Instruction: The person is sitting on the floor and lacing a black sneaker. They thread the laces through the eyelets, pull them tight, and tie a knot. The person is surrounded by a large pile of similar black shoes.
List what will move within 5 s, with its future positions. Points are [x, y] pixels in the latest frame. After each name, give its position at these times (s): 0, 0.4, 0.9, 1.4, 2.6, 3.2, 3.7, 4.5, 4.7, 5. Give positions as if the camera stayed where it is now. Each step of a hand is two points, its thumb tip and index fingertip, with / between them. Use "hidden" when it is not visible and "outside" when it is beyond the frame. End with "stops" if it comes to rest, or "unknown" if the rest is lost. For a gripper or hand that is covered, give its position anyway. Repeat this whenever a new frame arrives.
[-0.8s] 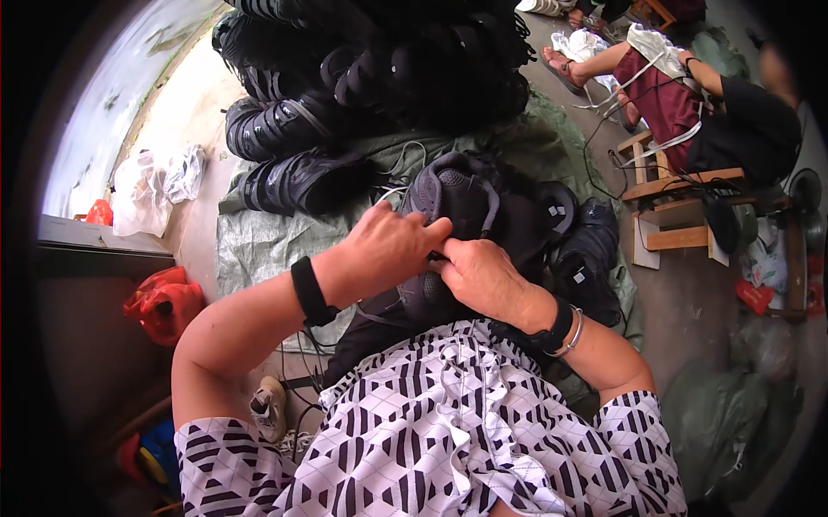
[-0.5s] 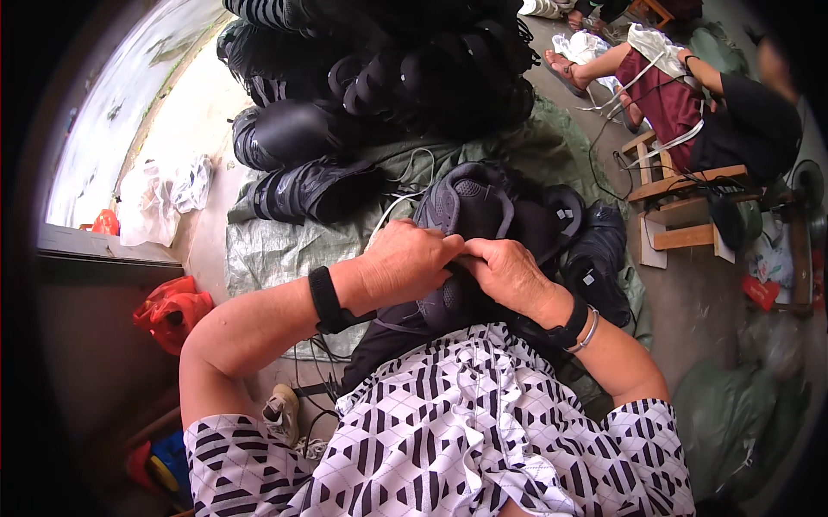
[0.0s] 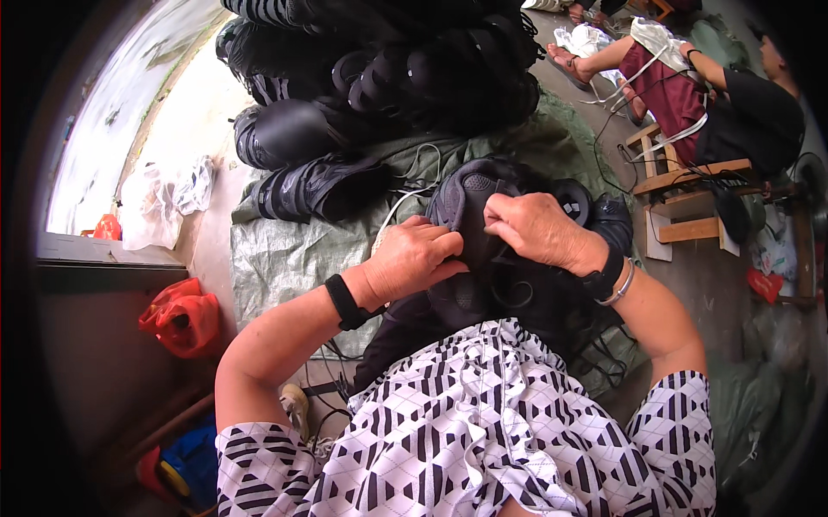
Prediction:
black sneaker: [466, 239] [474, 237] [475, 246] [497, 245] [480, 245] [472, 246] stops
dark gray shoelace: [497, 246] [461, 257] [507, 243] [531, 202] [513, 213] [551, 222] [586, 231] [527, 252] [532, 275] [530, 265]
left hand: [461, 270]/[451, 254] [445, 272]/[454, 256] [448, 267]/[450, 255] [529, 191]/[529, 195] [464, 261]/[476, 230] [486, 233]/[501, 215] [551, 239]/[543, 253] [409, 269]/[406, 252] [434, 284]/[441, 276] [452, 296]/[464, 293]
right hand: [487, 233]/[491, 227] [469, 260]/[465, 259] [516, 189]/[512, 183] [553, 164]/[550, 152] [564, 124]/[547, 137] unknown

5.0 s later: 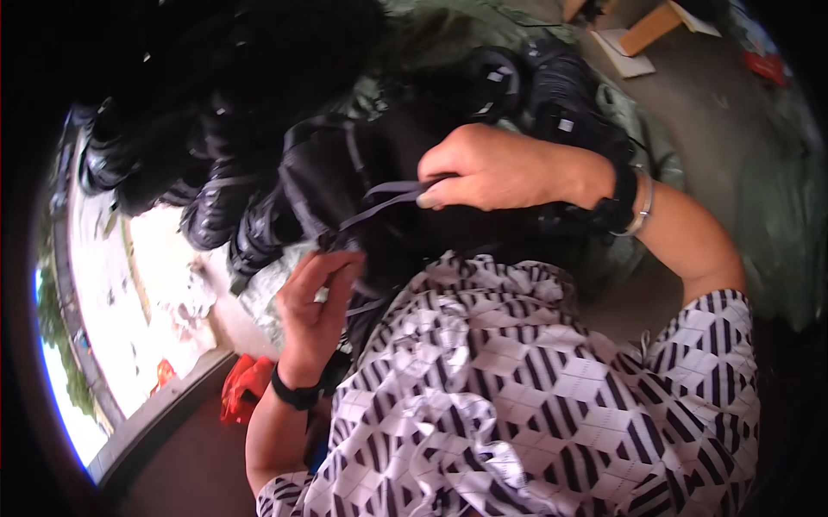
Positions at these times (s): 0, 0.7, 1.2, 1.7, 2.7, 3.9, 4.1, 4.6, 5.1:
dark gray shoelace: [382, 200] [375, 215] [363, 193] [341, 135] [364, 197] [154, 213] [158, 203] [273, 125] [294, 156]
left hand: [348, 275]/[354, 265] [343, 249]/[326, 249] [370, 277]/[362, 269] [397, 275]/[395, 270] [366, 230]/[364, 222] [326, 241]/[325, 225] [319, 212]/[310, 195] [340, 217]/[336, 202] [245, 219]/[257, 205]
right hand: [429, 198]/[447, 202] [402, 224]/[420, 225] [397, 168]/[421, 174] outside [376, 213]/[380, 203] unknown

